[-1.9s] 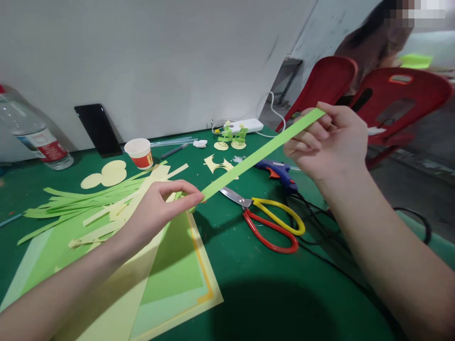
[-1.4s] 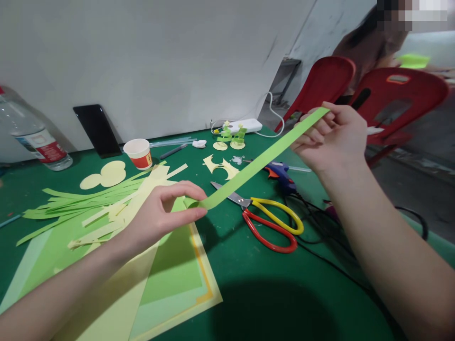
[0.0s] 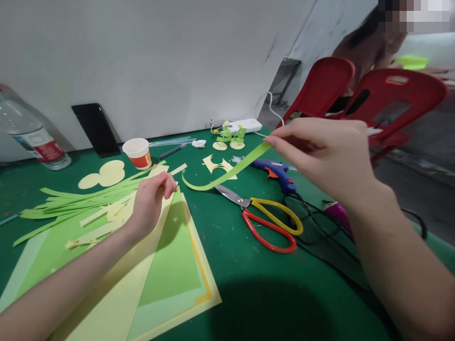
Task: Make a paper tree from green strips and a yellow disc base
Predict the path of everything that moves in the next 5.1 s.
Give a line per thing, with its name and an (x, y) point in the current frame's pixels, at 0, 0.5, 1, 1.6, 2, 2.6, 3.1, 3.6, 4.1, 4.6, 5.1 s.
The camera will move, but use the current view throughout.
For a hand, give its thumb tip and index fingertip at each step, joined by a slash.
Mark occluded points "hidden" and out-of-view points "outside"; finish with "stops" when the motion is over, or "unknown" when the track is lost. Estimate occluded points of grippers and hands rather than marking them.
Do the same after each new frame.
green paper strip: (235, 171) (274, 173) (232, 175) (216, 223) (218, 218) (220, 228) (222, 207) (229, 195) (176, 213) (195, 199) (180, 228)
left hand: (166, 177)/(164, 202) (164, 176)/(162, 200) (178, 182)/(188, 183) (213, 222)/(216, 202) (200, 208)/(206, 194) (192, 206)/(199, 200) (207, 204)/(206, 204) (204, 200)/(205, 205) (197, 184)/(195, 198) (184, 176)/(180, 181) (194, 192)/(195, 195)
right hand: (270, 143)/(269, 154) (324, 116)/(326, 101) (285, 159)/(276, 169) (221, 214)/(219, 223) (229, 207)/(231, 199) (209, 232)/(205, 216) (220, 217)/(222, 225) (248, 184)/(231, 189) (220, 246)/(216, 249) (243, 180)/(233, 192) (210, 196)/(207, 195)

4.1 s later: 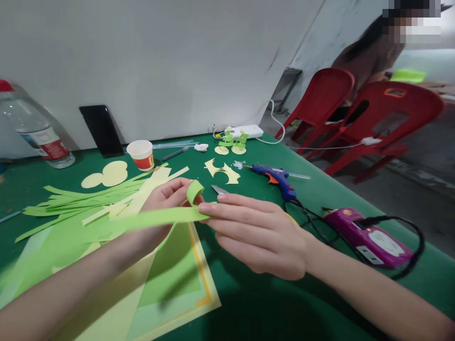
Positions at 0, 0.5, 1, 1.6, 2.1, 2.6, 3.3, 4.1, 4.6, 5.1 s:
green paper strip: (181, 214) (199, 200) (184, 229) (186, 230) (189, 235) (190, 236) (189, 235) (190, 225) (192, 221) (198, 226)
left hand: (201, 186)/(200, 200) (189, 178)/(185, 183) (199, 194)/(199, 197) (186, 212)/(184, 212) (190, 245)/(189, 238) (192, 244)/(191, 239) (188, 235)/(183, 235) (189, 213)/(191, 212) (197, 203)/(197, 205) (208, 208)/(207, 208)
right hand: (224, 247)/(219, 250) (247, 184)/(238, 195) (214, 198)/(211, 198) (197, 225)/(194, 221) (196, 243)/(193, 233) (198, 239)/(196, 232) (195, 229)/(196, 234) (204, 218)/(200, 215) (201, 207)/(200, 202) (202, 207)/(210, 207)

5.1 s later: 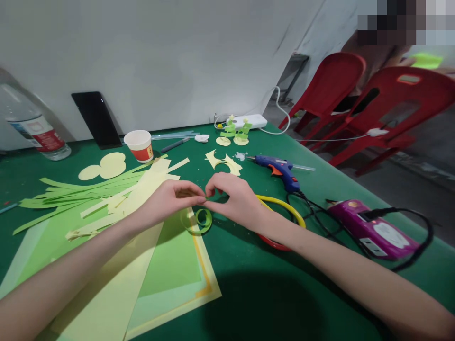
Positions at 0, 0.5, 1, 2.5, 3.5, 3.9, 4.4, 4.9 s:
green paper strip: (198, 219) (193, 220) (194, 219) (197, 223) (196, 231) (205, 219) (203, 227) (208, 234)
left hand: (208, 201)/(208, 201) (207, 200)/(205, 193) (209, 198)/(208, 191) (216, 194)/(223, 188) (210, 195)/(214, 175) (219, 205)/(218, 195) (216, 209)/(216, 191) (220, 209)/(218, 192)
right hand: (202, 199)/(210, 199) (202, 202)/(208, 201) (208, 195)/(208, 193) (215, 192)/(214, 194) (210, 197)/(207, 198) (214, 197)/(220, 203) (212, 207)/(205, 199) (211, 205)/(202, 202)

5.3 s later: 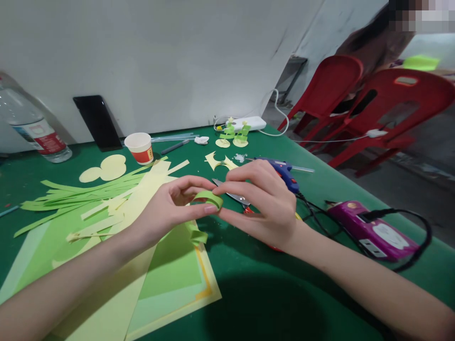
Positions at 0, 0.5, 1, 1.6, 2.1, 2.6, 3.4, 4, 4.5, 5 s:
green paper strip: (203, 210) (198, 234) (197, 247) (211, 228) (222, 223) (195, 249) (202, 223) (205, 233) (214, 214) (220, 193)
left hand: (218, 208)/(216, 191) (222, 212)/(218, 194) (220, 226)/(221, 197) (223, 218)/(230, 205) (226, 226)/(233, 223) (224, 221)/(236, 229) (226, 218)/(230, 218) (208, 210)/(215, 214) (210, 197)/(210, 189) (212, 200)/(208, 195)
right hand: (216, 198)/(218, 197) (215, 206)/(208, 203) (215, 217)/(209, 222) (224, 204)/(228, 212) (221, 207)/(232, 220) (214, 230)/(209, 212) (220, 207)/(214, 205) (220, 209)/(220, 205) (215, 199)/(209, 185) (221, 187)/(221, 173)

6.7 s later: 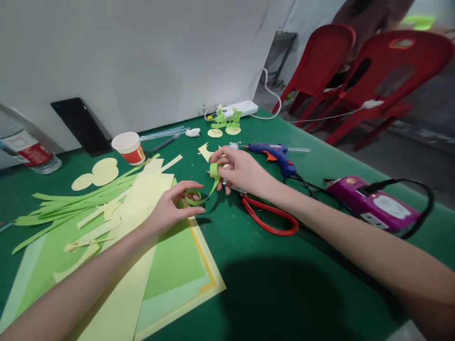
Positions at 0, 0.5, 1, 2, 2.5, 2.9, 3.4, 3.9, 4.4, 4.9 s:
green paper strip: (208, 192) (195, 197) (203, 193) (190, 193) (200, 204) (207, 209) (198, 204) (198, 196) (205, 222) (208, 232)
left hand: (206, 208)/(204, 190) (203, 200)/(201, 201) (199, 195)/(196, 189) (185, 187)/(195, 179) (203, 201)/(198, 163) (201, 200)/(201, 153) (202, 200)/(197, 192) (181, 187)/(186, 181) (194, 201)/(200, 202) (202, 211)/(202, 220)
right hand: (217, 173)/(212, 165) (205, 188)/(202, 192) (210, 194)/(209, 195) unknown

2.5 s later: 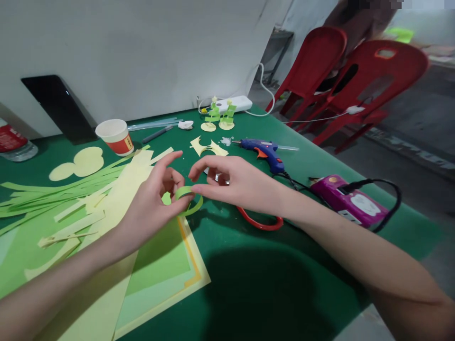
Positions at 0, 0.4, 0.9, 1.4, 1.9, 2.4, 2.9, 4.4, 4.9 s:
green paper strip: (187, 199) (194, 204) (184, 199) (184, 190) (190, 217) (192, 228) (195, 228) (190, 233) (186, 240)
left hand: (190, 195)/(187, 156) (187, 194)/(189, 143) (188, 194)/(183, 186) (167, 180)/(171, 172) (179, 195)/(185, 196) (187, 205)/(187, 215) (188, 208)/(196, 214) (187, 210)/(190, 226) (184, 207)/(180, 232)
right hand: (188, 189)/(190, 185) (192, 178)/(188, 181) (186, 188)/(184, 185) (188, 187)/(187, 180) (186, 209)/(182, 197) (185, 224)/(181, 215) (189, 222)/(190, 214) (193, 252)/(184, 229) (179, 242)/(180, 227)

